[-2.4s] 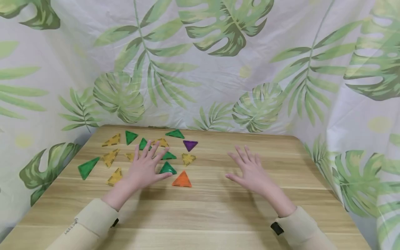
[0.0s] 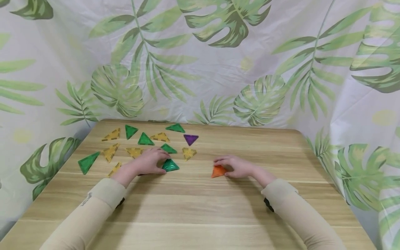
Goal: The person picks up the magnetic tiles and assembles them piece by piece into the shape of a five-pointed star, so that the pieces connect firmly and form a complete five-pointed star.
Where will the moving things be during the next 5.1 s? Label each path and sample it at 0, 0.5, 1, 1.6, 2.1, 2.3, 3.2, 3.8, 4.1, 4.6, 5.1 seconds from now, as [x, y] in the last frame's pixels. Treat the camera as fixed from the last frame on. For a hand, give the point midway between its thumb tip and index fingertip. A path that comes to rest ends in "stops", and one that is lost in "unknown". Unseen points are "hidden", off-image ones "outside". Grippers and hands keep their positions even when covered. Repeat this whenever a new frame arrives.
teal triangle tile: [171, 166] [183, 167] [196, 171] [207, 170] [211, 170] stops
yellow equilateral triangle tile: [189, 153] [189, 153] [189, 153] [189, 153] [189, 153] [189, 153] [189, 153] [192, 151] [192, 151] [196, 156] [197, 163]
left hand: [163, 165] [175, 166] [187, 169] [198, 168] [201, 169] [202, 169] [191, 157] [186, 153] [186, 153] [188, 155] [188, 161]

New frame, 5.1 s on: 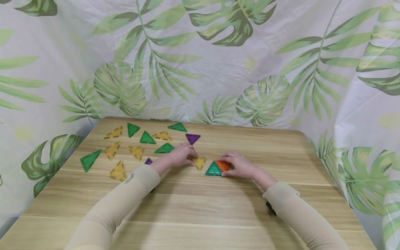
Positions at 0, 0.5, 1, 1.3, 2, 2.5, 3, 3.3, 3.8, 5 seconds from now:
yellow equilateral triangle tile: [199, 162] [204, 166] [204, 166] [205, 167] stops
purple triangle tile: [149, 162] [149, 162] [149, 162] [149, 162] [150, 166] [150, 166] [152, 164] [163, 157] [196, 149] [224, 158]
left hand: [190, 161] [195, 164] [186, 158] [168, 157] [143, 162] [143, 164] [147, 157] [159, 149] [189, 142] [216, 152]
right hand: [213, 166] [212, 167] [213, 167] [214, 168] [219, 169] [223, 171] stops

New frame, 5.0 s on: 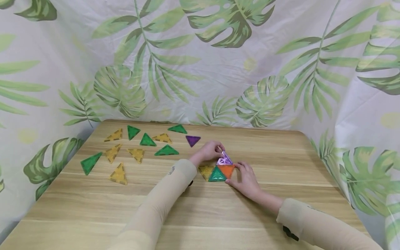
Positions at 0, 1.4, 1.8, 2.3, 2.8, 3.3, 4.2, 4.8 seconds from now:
orange triangle tile: [227, 170] [227, 170] [227, 170] [227, 170] [227, 170] [227, 170] [226, 169] [235, 171]
teal triangle tile: [217, 176] [217, 176] [217, 176] [217, 176] [217, 176] [217, 176] [217, 176] [226, 176]
purple triangle tile: [224, 160] [224, 160] [224, 160] [224, 160] [224, 160] [224, 160] [223, 160] [233, 161]
purple triangle tile: [193, 140] [193, 141] [193, 141] [194, 146] [196, 153] [204, 158] [207, 161] [214, 162]
left hand: [216, 153] [188, 141] [187, 143] [187, 147] [188, 154] [194, 158] [196, 160] [178, 150]

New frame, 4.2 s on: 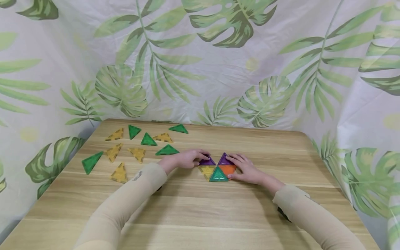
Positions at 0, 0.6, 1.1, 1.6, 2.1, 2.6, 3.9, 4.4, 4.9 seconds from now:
orange triangle tile: [227, 169] [236, 171] [240, 171] [245, 172] [244, 175] stops
teal triangle tile: [218, 176] [227, 177] [231, 177] [235, 177] stops
yellow equilateral triangle tile: [208, 171] [216, 172] [220, 172] [225, 172] stops
purple triangle tile: [224, 160] [234, 161] [238, 162] [242, 162] [241, 163] hidden hidden hidden hidden
purple triangle tile: [208, 161] [215, 162] [219, 162] stops
green right-angled triangle tile: [168, 150] [168, 150] [169, 153] [169, 152] [179, 154] [189, 154] [199, 155] stops
left hand: [197, 160] [179, 150] [161, 153] [160, 156] [170, 157] [181, 157] [174, 140] [170, 136] [170, 137]

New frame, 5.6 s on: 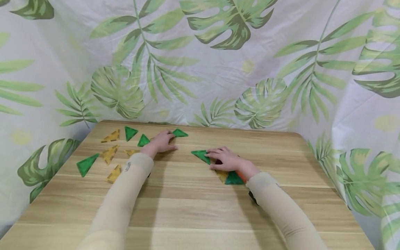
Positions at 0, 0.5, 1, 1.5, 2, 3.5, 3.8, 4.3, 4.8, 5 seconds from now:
green right-angled triangle tile: [179, 133] [181, 139] [182, 147] [181, 150] [181, 150] [178, 152] [178, 151] [180, 159] stops
yellow right-angled triangle tile: hidden [155, 140] [162, 145] [170, 151] [171, 151] [169, 149] [168, 149] [166, 146] [163, 144] [163, 144]
left hand: [170, 141] [172, 148] [173, 157] [170, 150] [171, 151] [166, 150] [166, 150] [161, 146] [168, 148] [174, 155]

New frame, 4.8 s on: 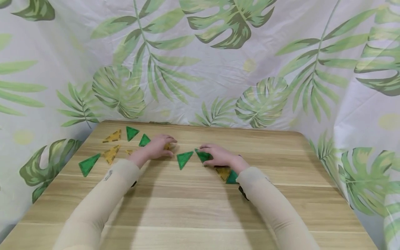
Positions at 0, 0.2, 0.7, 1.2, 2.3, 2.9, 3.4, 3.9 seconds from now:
green right-angled triangle tile: [204, 156] [204, 157] [205, 156] [205, 155] [205, 149] stops
green right-angled triangle tile: [184, 159] [184, 159] [189, 157] [195, 155] [197, 149] stops
yellow right-angled triangle tile: [167, 147] [167, 147] [167, 147] [167, 147] [164, 143] [169, 149] [174, 156] [184, 164]
left hand: [169, 147] [175, 154] [180, 156] [188, 155] [157, 142] [161, 149] [165, 155] [175, 162]
right hand: [193, 157] [196, 157] [197, 157] [197, 156] [197, 150] [198, 146] [204, 150] [204, 158]

